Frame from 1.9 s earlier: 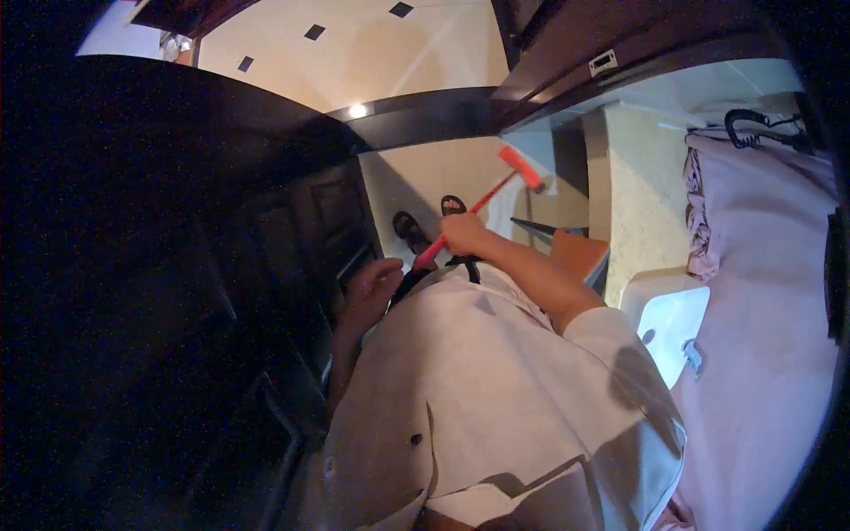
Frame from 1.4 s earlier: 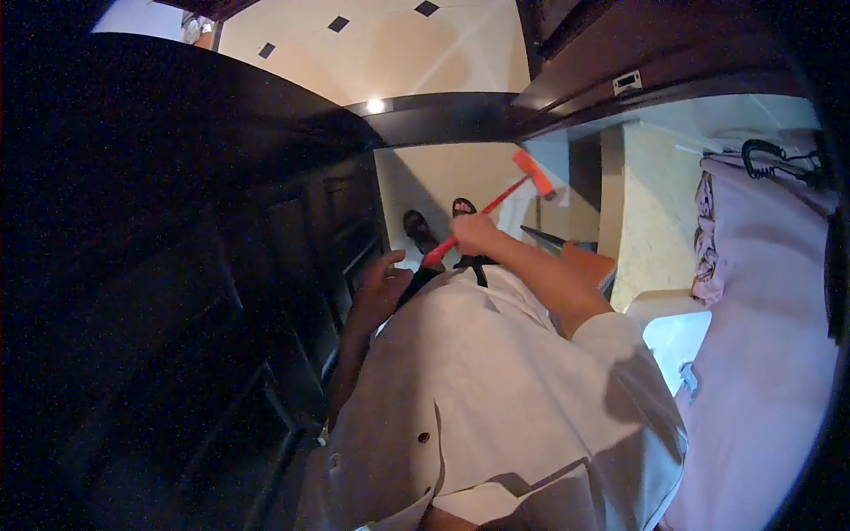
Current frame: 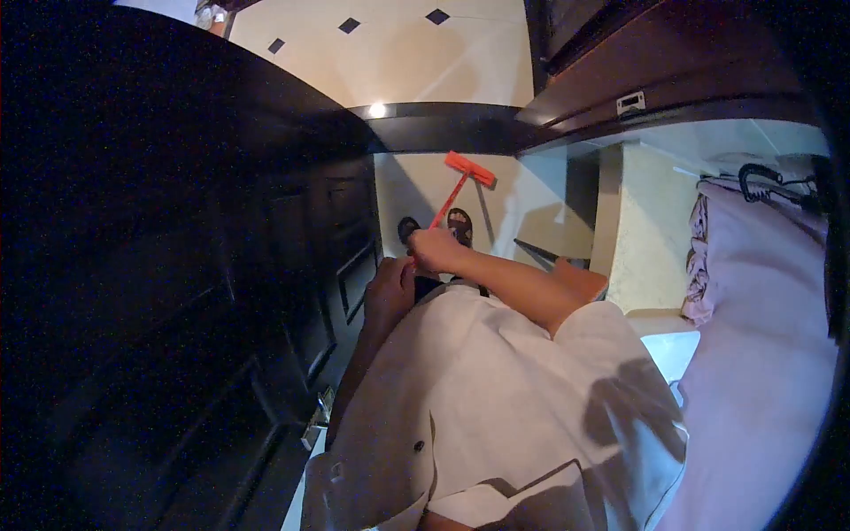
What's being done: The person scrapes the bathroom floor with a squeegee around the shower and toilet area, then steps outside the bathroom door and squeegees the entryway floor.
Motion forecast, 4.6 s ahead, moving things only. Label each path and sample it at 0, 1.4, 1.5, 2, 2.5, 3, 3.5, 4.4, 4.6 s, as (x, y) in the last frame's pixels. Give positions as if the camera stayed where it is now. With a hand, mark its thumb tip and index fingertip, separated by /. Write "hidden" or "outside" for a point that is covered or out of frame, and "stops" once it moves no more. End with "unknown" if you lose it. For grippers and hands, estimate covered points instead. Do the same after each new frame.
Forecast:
red long-handled floor squeegee: (450, 199) (503, 226) (502, 227) (505, 228) (535, 218) (525, 215) (515, 213) (560, 220) (552, 218)
left hand: (410, 266)/(407, 260) (430, 273)/(430, 267) (426, 272)/(426, 267) (424, 280)/(424, 268) (411, 287)/(409, 278) (411, 276)/(410, 267) (387, 255)/(386, 251) (366, 268)/(365, 270) (365, 262)/(363, 264)
right hand: (417, 259)/(421, 251) (443, 255)/(449, 250) (442, 259)/(447, 251) (453, 252)/(455, 245) (498, 236)/(500, 227) (494, 237)/(495, 230) (488, 238)/(488, 230) (539, 240)/(539, 229) (532, 241)/(534, 230)

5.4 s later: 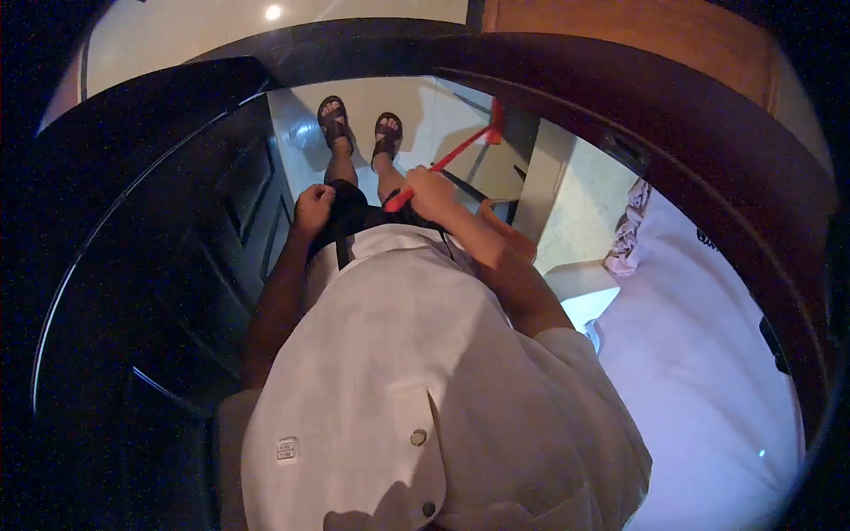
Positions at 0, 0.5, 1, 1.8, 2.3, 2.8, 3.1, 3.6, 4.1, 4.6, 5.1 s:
red long-handled floor squeegee: (453, 154) (460, 154) (441, 158) (395, 141) (345, 109) (325, 83) (325, 74) (329, 68) (330, 58) (321, 32) outside
left hand: (330, 189)/(328, 191) (352, 182)/(349, 184) (379, 190)/(376, 182) (327, 185)/(325, 177) (386, 176)/(366, 186) (429, 148)/(415, 150) (433, 129)/(408, 135) (438, 99)/(410, 107) (437, 92)/(405, 100) (397, 54)/(375, 66) (370, 3)/(353, 24)
right hand: (414, 193)/(413, 186) (418, 183)/(418, 177) (391, 190)/(386, 176) (356, 165)/(349, 159) (345, 153)/(338, 131) (348, 130)/(353, 121) (354, 121)/(353, 108) (347, 88)/(352, 84) (357, 84)/(356, 79) (320, 63)/(330, 60) (338, 17)/(345, 13)

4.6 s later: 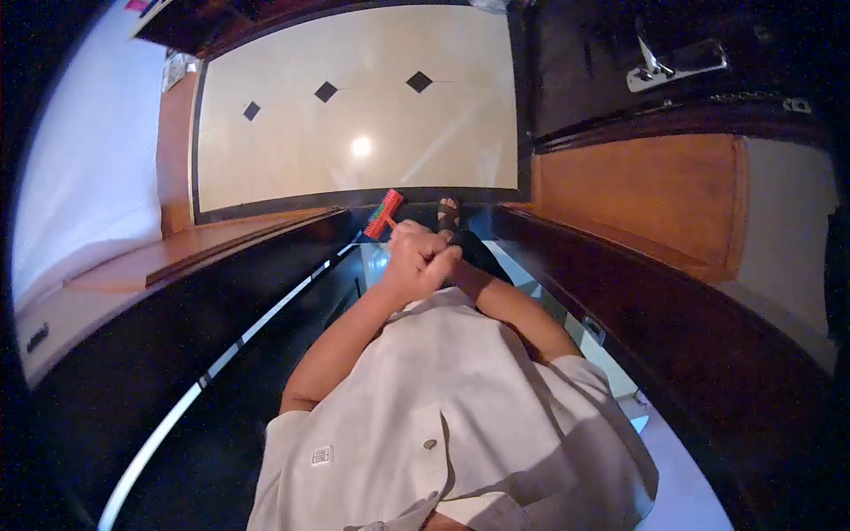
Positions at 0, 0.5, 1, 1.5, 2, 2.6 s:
red long-handled floor squeegee: (394, 227) (430, 163) (480, 182) (411, 156) (385, 144) (391, 158)
left hand: (456, 258)/(440, 266) (431, 217)/(421, 235) (438, 219)/(436, 210) (398, 175)/(397, 168) (447, 161)/(442, 159) (475, 194)/(472, 197)
right hand: (395, 250)/(403, 246) (405, 202)/(410, 197) (442, 213)/(444, 206) (390, 184)/(392, 184) (414, 177)/(411, 178) (438, 185)/(435, 191)

